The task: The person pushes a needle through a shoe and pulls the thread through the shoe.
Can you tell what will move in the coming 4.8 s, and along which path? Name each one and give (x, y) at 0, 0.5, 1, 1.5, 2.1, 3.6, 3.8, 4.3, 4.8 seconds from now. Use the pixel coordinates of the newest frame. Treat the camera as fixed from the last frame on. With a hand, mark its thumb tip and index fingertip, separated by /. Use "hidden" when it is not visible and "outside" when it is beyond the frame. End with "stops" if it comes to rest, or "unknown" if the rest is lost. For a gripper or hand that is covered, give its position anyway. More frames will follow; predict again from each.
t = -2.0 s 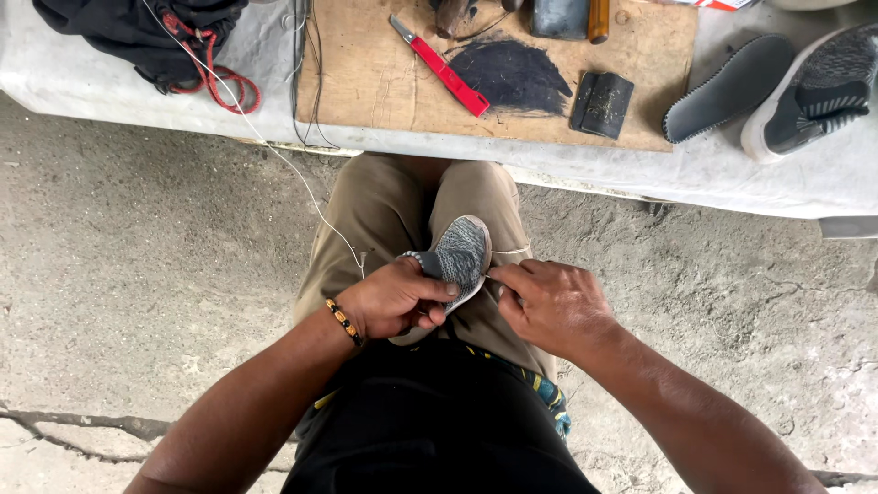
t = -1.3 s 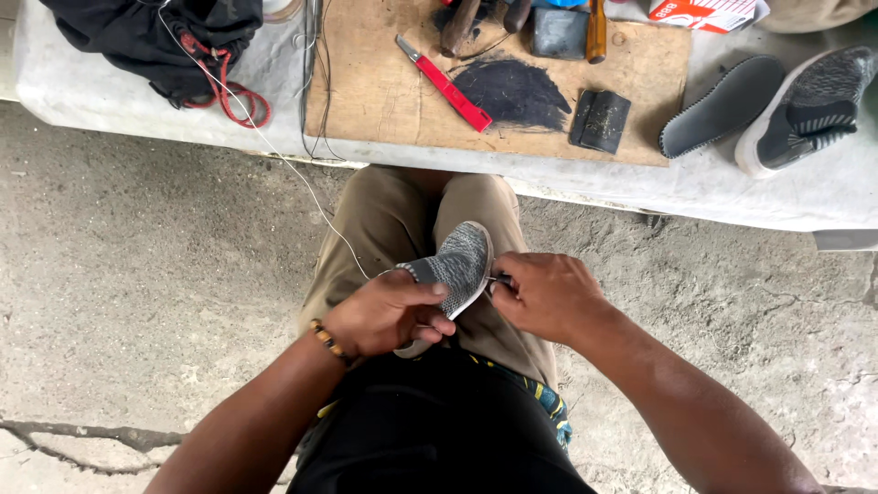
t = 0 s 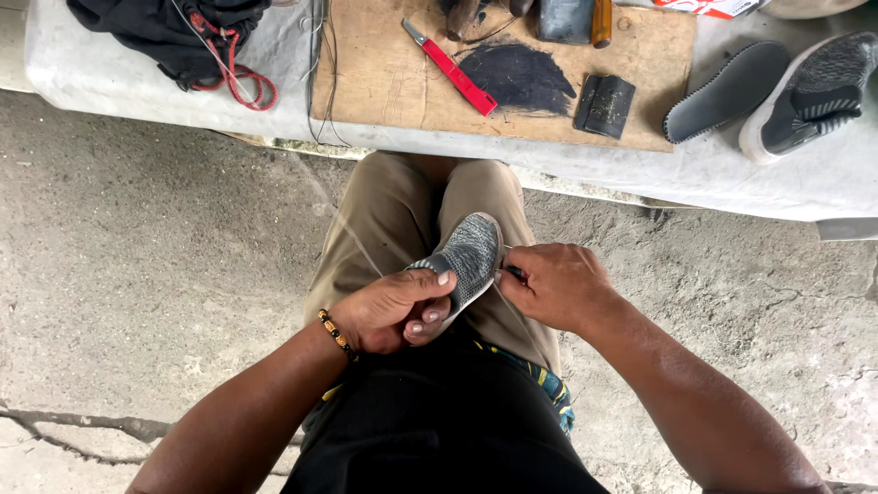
grey knit shoe with white sole: (460, 265) (462, 262) (458, 264) (451, 269) (439, 272) (454, 272) (467, 278) stops
dark-handled stitching awl needle: (510, 270) (506, 268) (512, 265) (510, 263) (507, 261) (529, 246) (547, 261) (536, 261) (532, 271)
long white thread: (329, 203) (320, 200) (322, 197) (322, 196) (280, 201) (314, 204) (321, 204) (313, 201) (305, 209)
left hand: (456, 278)/(446, 300) (465, 306)/(444, 298) (422, 280)/(433, 280) (419, 287)/(432, 266) (258, 250)/(277, 218) (416, 280)/(436, 249) (429, 285)/(449, 254) (433, 290)/(441, 259) (354, 275)/(332, 298)
right hand: (497, 275)/(517, 274) (495, 274)/(517, 277) (501, 270)/(514, 267) (524, 260)/(516, 269) (473, 269)/(504, 256) (507, 243)/(513, 245) (569, 232)/(565, 263) (505, 258)/(534, 265) (502, 262)/(532, 274)

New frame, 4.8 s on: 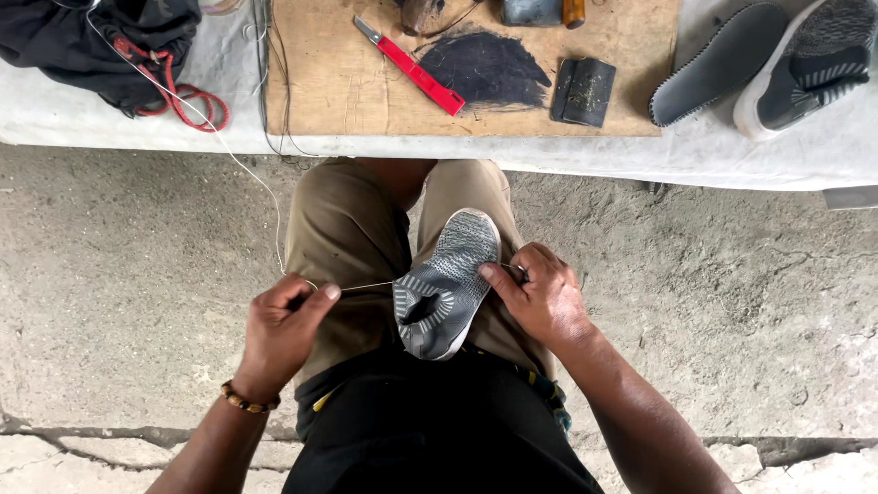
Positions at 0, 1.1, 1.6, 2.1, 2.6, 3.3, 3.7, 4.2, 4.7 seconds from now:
grey knit shoe with white sole: (449, 283) (462, 285) (460, 288) (465, 282) (467, 279) (468, 274) (475, 276) (477, 295) (480, 297)
dark-handled stitching awl needle: (517, 272) hidden hidden (529, 299) (526, 296) (515, 276) (530, 244) (550, 268) (543, 273)
long white thread: (279, 224) (325, 206) (328, 208) (321, 210) (321, 210) (321, 210) (321, 210) (322, 229) (330, 231)
left hand: (332, 291)/(312, 317) (463, 329)/(440, 328) (474, 313)/(471, 302) (477, 308)/(476, 284) (475, 311)/(476, 287) (483, 300)/(485, 288) (475, 289)/(483, 273) (357, 313)/(362, 302) (415, 305)/(430, 294)
right hand: (485, 265)/(517, 274) (504, 247)/(492, 215) (501, 245)/(487, 213) (518, 303)/(511, 274) (533, 292)/(511, 271) (509, 285)/(517, 280) (517, 250)/(523, 252) (540, 269)/(548, 263) (534, 278)/(544, 280)

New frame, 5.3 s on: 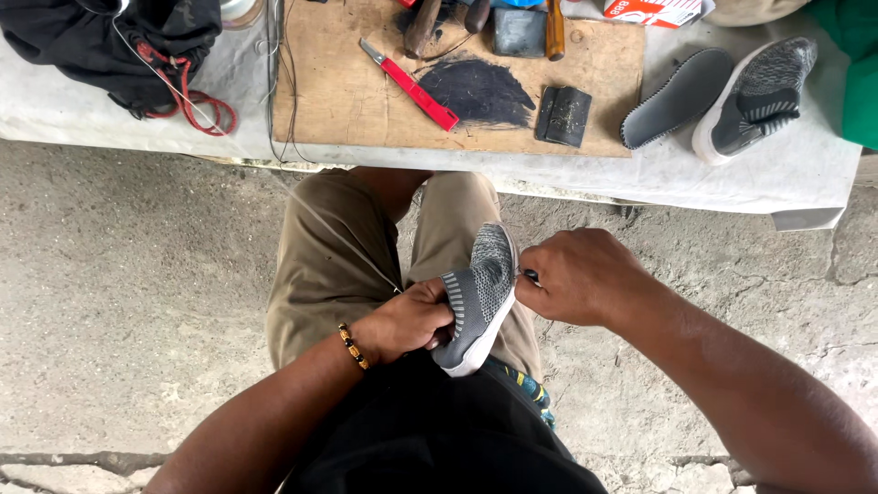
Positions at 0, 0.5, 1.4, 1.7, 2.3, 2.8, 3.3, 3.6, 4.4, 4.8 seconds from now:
grey knit shoe with white sole: (479, 295) (475, 291) (466, 287) (471, 285) (474, 285) (472, 286) (468, 283) (470, 283) (472, 281) (465, 279)
dark-handled stitching awl needle: (530, 274) (552, 271) (528, 269) (535, 272) (548, 266) (583, 280) (551, 269) (560, 276) (577, 241) (562, 261)
long white thread: (317, 218) (315, 218) (297, 216) (266, 237) (273, 235) (274, 236) (271, 228) (272, 228) (282, 226) (296, 222)
left hand: (460, 316)/(469, 317) (451, 305)/(465, 305) (303, 271)/(320, 239) (460, 338)/(434, 244) (467, 328)/(447, 249) (466, 329)/(446, 252) (460, 329)/(417, 289) (460, 325)/(425, 294) (453, 321)/(447, 306) (458, 311)/(462, 295)
right hand: (519, 274)/(539, 292) (518, 274)/(567, 280) (491, 280)/(519, 267) (514, 280)/(521, 264) (542, 269)/(531, 254) (594, 282)/(567, 275) (532, 268)/(521, 267) (527, 272)/(528, 251) (552, 229)/(542, 220) (507, 240)/(502, 216)

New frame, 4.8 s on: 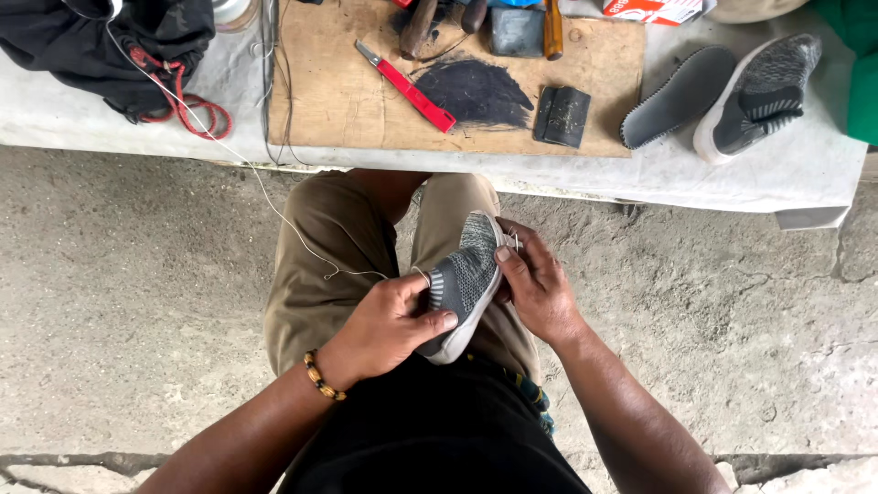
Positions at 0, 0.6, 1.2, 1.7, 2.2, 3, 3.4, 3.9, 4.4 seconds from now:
dark-handled stitching awl needle: (561, 266) (539, 296) (525, 298) (509, 282) (512, 279) (521, 270) (529, 275) (532, 275) (523, 282)
long white thread: (292, 228) (321, 216) (321, 216) (321, 216) (321, 216) (332, 219) (333, 228) (279, 266) (288, 234)
left hand: (456, 316)/(459, 300) (477, 314)/(476, 291) (471, 315)/(473, 289) (472, 317)/(478, 299) (477, 316)/(480, 301) (373, 313)/(382, 288) (338, 315)/(339, 302) (278, 301)/(293, 292) (426, 315)/(444, 313)
right hand: (504, 244)/(500, 220) (536, 304)/(526, 274) (524, 301)/(507, 276) (525, 290)/(520, 288) (506, 287)/(509, 285) (512, 270)/(528, 290) (516, 281)/(529, 289) (521, 277)/(537, 291) (515, 286)/(531, 294)

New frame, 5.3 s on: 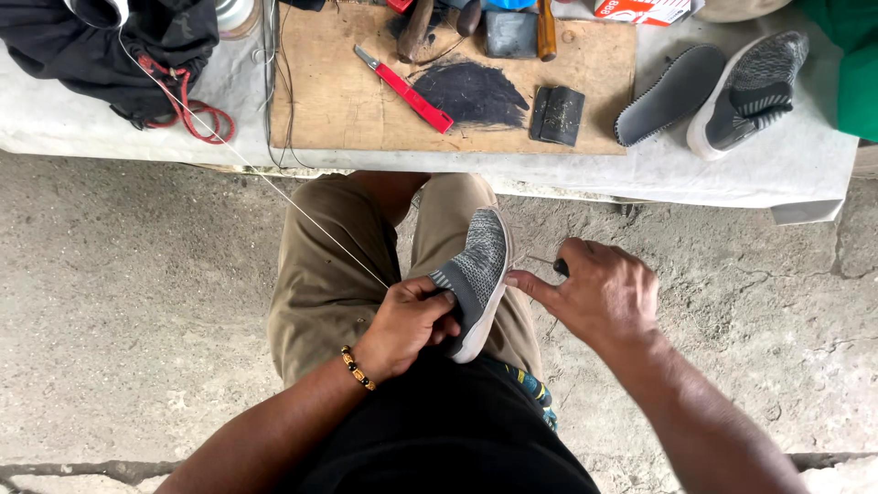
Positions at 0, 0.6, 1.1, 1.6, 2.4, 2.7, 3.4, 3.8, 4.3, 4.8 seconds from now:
dark-handled stitching awl needle: (556, 265) (527, 277) (534, 277) (544, 277) (605, 299) (536, 280) (515, 282) (543, 259) (541, 276) (538, 294)
long white thread: (307, 217) (331, 216) (348, 214) (359, 213) (360, 213) (360, 213) (360, 210) (357, 206) stops
left hand: (455, 297)/(458, 301) (447, 319)/(449, 314) (431, 317)/(412, 253) (466, 335)/(444, 250) (460, 334)/(433, 258) (462, 335)/(435, 256) (402, 298)/(378, 311) (439, 326)/(429, 306) (453, 320)/(430, 320) (472, 315)/(470, 299)
right hand: (511, 274)/(563, 270) (485, 287)/(522, 278) (516, 283)/(520, 262) (537, 278)/(529, 266) (619, 295)/(591, 282) (508, 278)/(512, 251) (478, 279)/(510, 286) (509, 253)/(509, 238) (487, 245)/(474, 208) (500, 253)/(490, 218)

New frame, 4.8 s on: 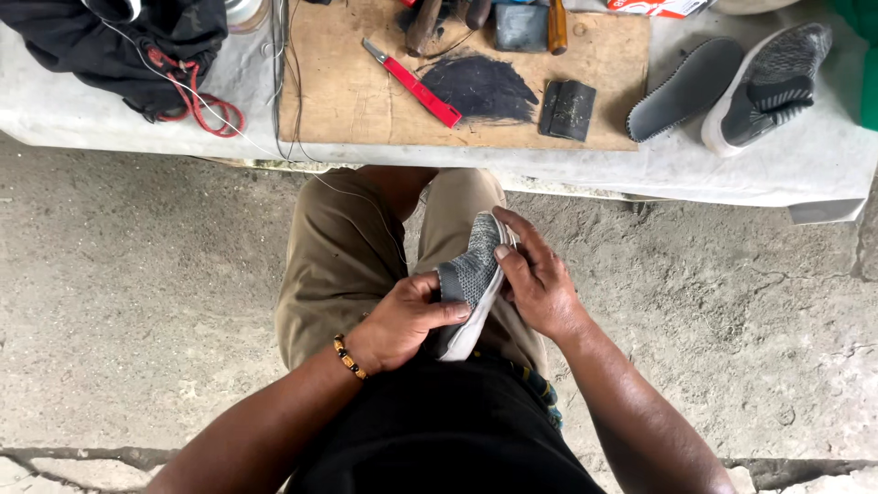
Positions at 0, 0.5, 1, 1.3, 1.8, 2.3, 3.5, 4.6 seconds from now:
dark-handled stitching awl needle: (545, 289) (542, 308) (533, 302) (533, 300) (512, 291) (509, 288) (528, 276) (596, 260)
long white thread: (361, 196) (361, 196) (361, 196) (361, 196) (361, 196) (361, 196) (317, 221) (339, 211)
left hand: (478, 309)/(476, 293) (482, 314)/(484, 294) (480, 317)/(484, 294) (479, 315)/(482, 293) (482, 315)/(479, 304) (489, 315)/(488, 301) (465, 301)/(475, 309) (456, 310)/(469, 300)
right hand: (507, 247)/(498, 211) (530, 320)/(520, 286) (531, 304)/(513, 274) (542, 298)/(517, 280) (518, 303)/(531, 309) (506, 300)/(529, 306) (514, 278)/(533, 285) (583, 264)/(572, 265)

